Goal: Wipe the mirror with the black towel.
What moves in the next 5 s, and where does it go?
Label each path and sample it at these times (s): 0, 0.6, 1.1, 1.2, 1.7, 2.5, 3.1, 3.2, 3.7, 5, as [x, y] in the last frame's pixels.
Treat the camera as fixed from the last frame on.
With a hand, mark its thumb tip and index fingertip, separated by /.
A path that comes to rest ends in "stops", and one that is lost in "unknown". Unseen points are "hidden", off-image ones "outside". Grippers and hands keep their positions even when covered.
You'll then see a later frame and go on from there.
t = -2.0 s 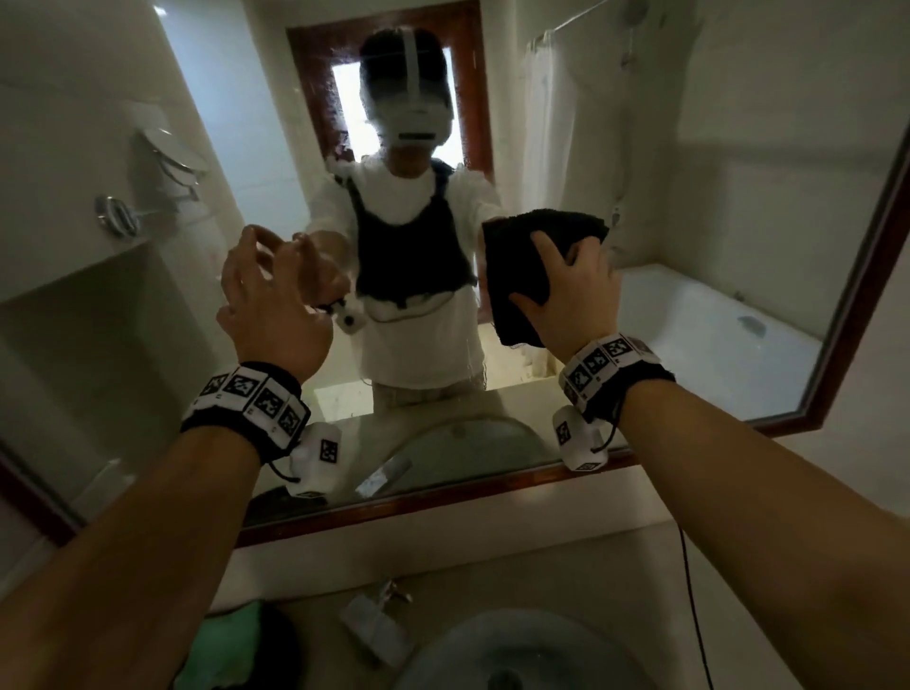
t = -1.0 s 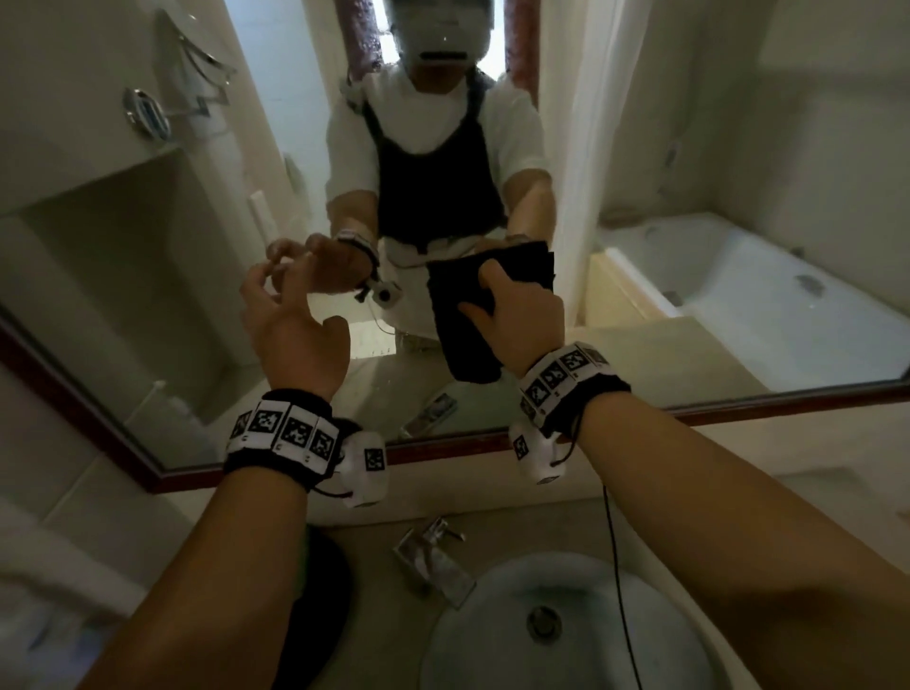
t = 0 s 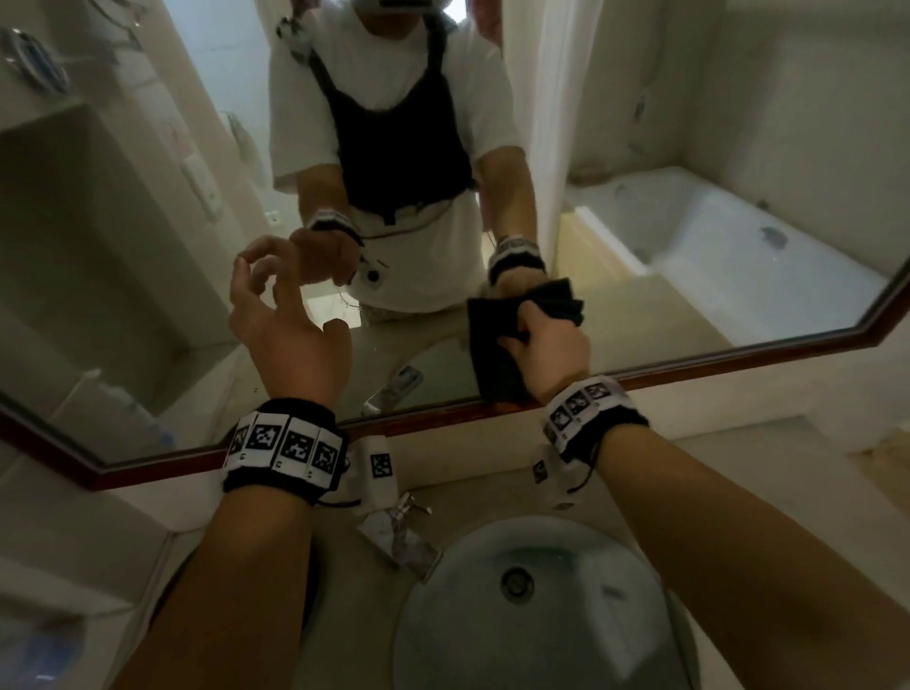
black towel: [515, 334] [588, 337] [551, 334] [521, 325] [364, 339] [314, 341] [189, 357] [141, 368] [83, 373] [88, 405]
left hand: [325, 325]/[291, 256] [344, 322]/[287, 256] [334, 340]/[294, 263] [320, 344]/[294, 268] [200, 376]/[170, 319] [111, 395]/[67, 341] [59, 402]/[32, 350] [48, 414]/[28, 366] [58, 423]/[60, 398] [114, 409]/[67, 409]
right hand: [501, 338]/[517, 328] [584, 351]/[598, 331] [538, 350]/[558, 321] [504, 343]/[525, 306] [358, 357]/[356, 326] [312, 346]/[320, 316] [184, 367]/[186, 338] [139, 371]/[138, 343] [75, 385]/[50, 350] [286, 410]/[283, 390]

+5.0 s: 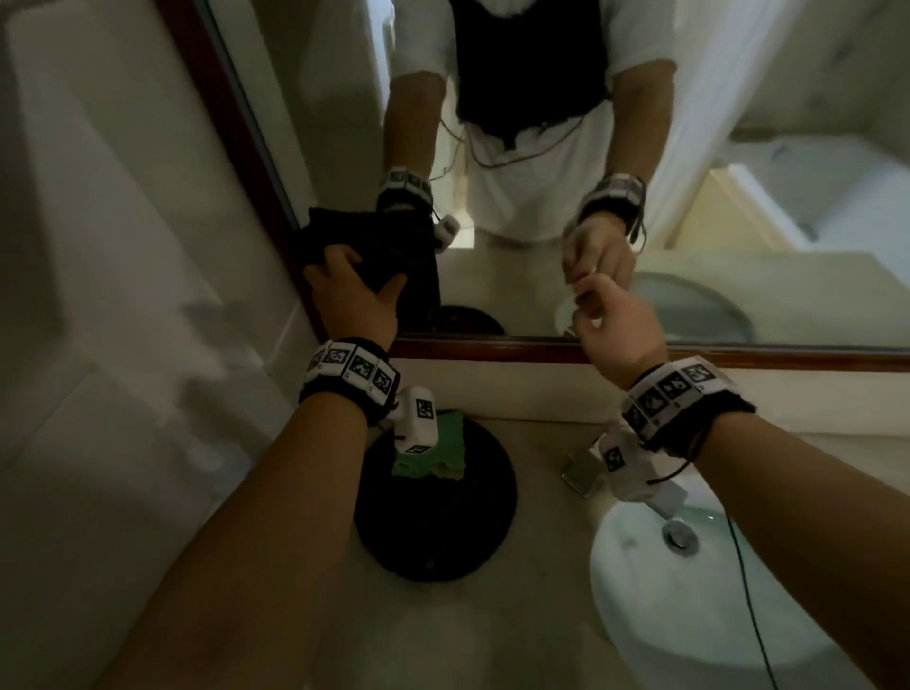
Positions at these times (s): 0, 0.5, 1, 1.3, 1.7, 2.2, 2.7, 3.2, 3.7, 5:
black towel: [377, 265] [422, 298] [545, 302] [644, 307] [820, 313] [713, 289] [696, 280] [738, 270] [743, 294] outside
left hand: [401, 274]/[356, 263] [441, 316]/[407, 305] [564, 320]/[524, 300] [666, 317]/[612, 296] [844, 331]/[792, 300] [714, 303]/[686, 289] [706, 293]/[662, 270] [729, 297]/[729, 256] [673, 272]/[675, 247] outside
right hand: [578, 312]/[573, 290] [701, 292]/[823, 248] [785, 302]/[864, 250] [903, 302]/outside outside outside [874, 324]/[906, 268] [717, 340]/[726, 280] [727, 330]/[749, 294] outside

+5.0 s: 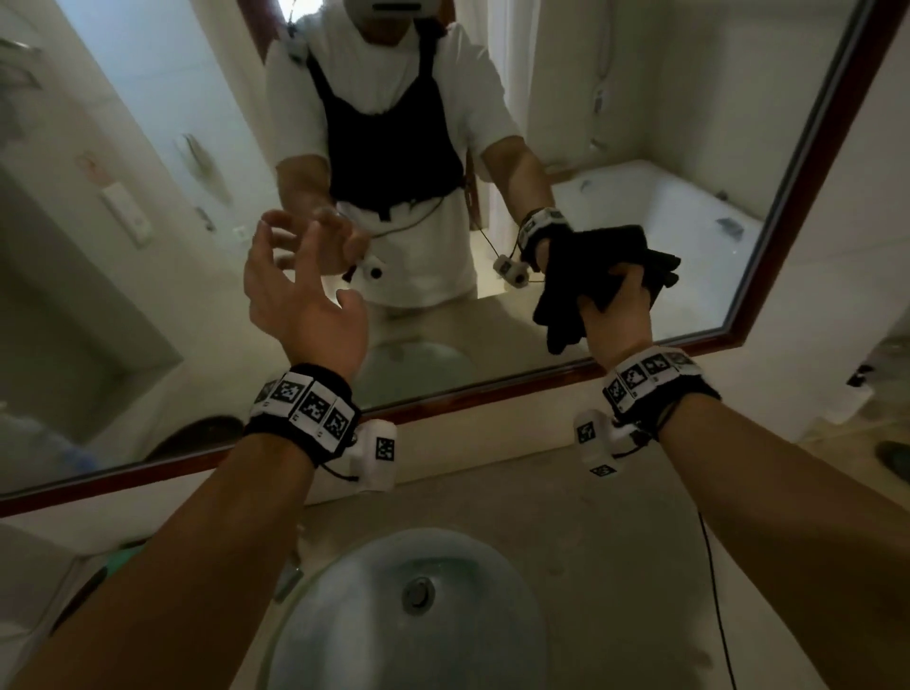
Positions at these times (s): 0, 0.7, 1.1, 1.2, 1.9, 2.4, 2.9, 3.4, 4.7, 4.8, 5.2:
black towel: [600, 279] [678, 179] [685, 124] [682, 111] [391, 32] [169, 94] outside [52, 23] outside outside outside
left hand: [342, 296]/[314, 231] [361, 227]/[319, 141] [322, 219]/[311, 150] [310, 218]/[302, 150] [206, 208]/[168, 134] [103, 175]/[70, 101] [50, 52]/[79, 1] [154, 91]/[118, 14] outside outside outside
right hand: [580, 296]/[604, 273] [664, 197]/[720, 161] [661, 147]/[722, 95] [657, 133]/[713, 73] [364, 101]/[352, 29] [159, 179]/[127, 154] [95, 10]/outside [139, 40]/outside [24, 192]/outside [25, 191]/outside [32, 193]/outside

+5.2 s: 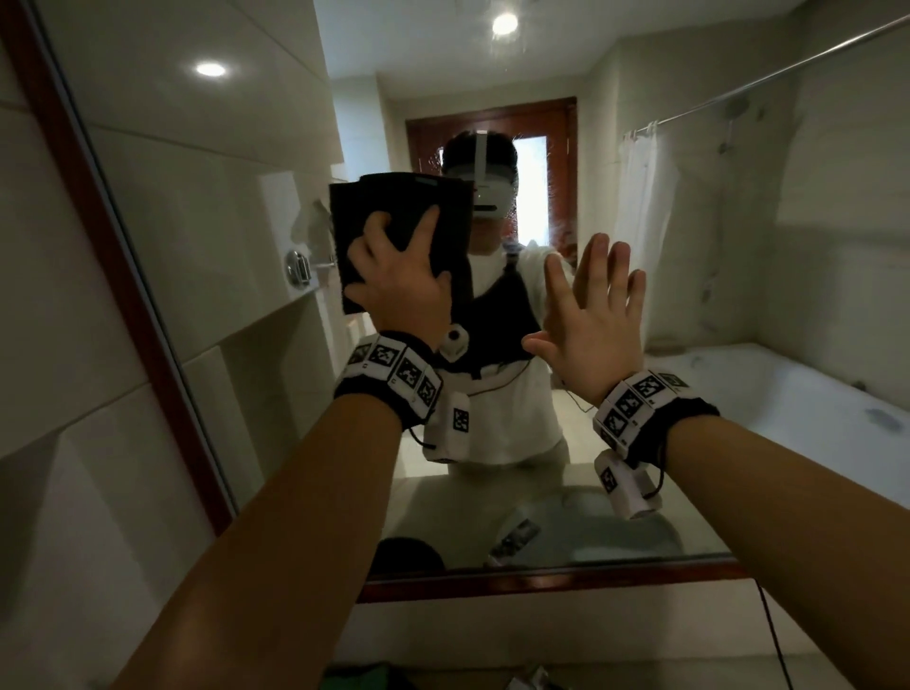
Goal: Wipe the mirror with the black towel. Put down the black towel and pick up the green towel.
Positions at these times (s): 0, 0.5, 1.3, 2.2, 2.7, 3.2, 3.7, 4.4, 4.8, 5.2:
black towel: [401, 242] [461, 289] [476, 370] outside outside outside stops
left hand: [442, 276]/[427, 212] [464, 310]/[475, 267] [458, 395]/[458, 381] outside outside outside outside outside outside [387, 681]/[416, 670]
right hand: [525, 338]/[560, 256] [526, 339]/[559, 257] [526, 382]/[528, 312] outside outside outside outside outside outside/[397, 676] [456, 683]/[450, 638]

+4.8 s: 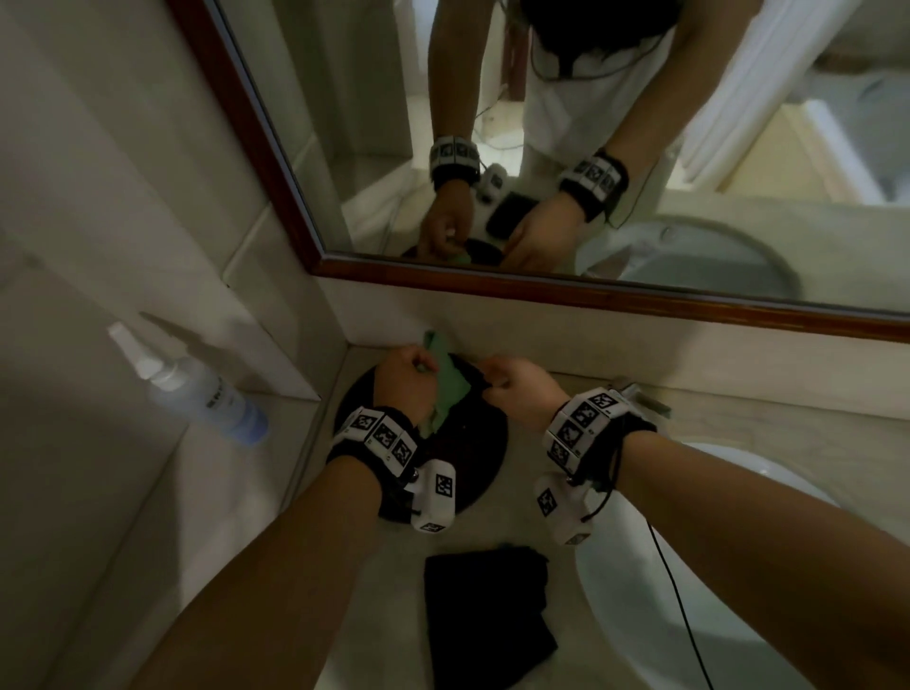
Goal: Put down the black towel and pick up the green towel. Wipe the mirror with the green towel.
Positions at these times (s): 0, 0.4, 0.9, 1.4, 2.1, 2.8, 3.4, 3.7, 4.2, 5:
green towel: [444, 381] [557, 399] outside hidden hidden outside outside outside outside hidden
left hand: [422, 375]/[436, 374] [512, 379]/[563, 377] outside unknown
right hand: [486, 392]/[479, 367] [587, 393]/[581, 348] outside unknown

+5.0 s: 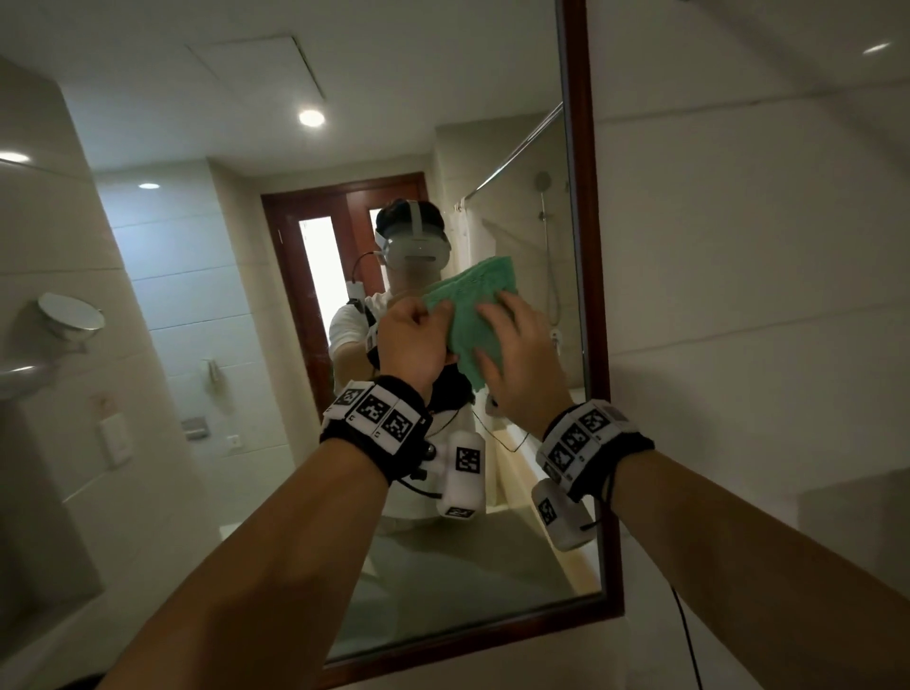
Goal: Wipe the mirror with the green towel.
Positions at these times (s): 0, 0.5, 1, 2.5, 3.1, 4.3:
green towel: [475, 313] [509, 284] [533, 268] [526, 269] [289, 372] [531, 369]
left hand: [445, 300]/[448, 314] [376, 287]/[369, 278] [329, 329]/[311, 295] [266, 366]/[243, 315] [212, 369]/[213, 312] [285, 441]/[287, 383]
right hand: [481, 350]/[484, 307] [488, 316]/[495, 267] [501, 298]/[529, 239] [489, 281]/[517, 237] [280, 421]/[249, 386] [502, 393]/[521, 342]

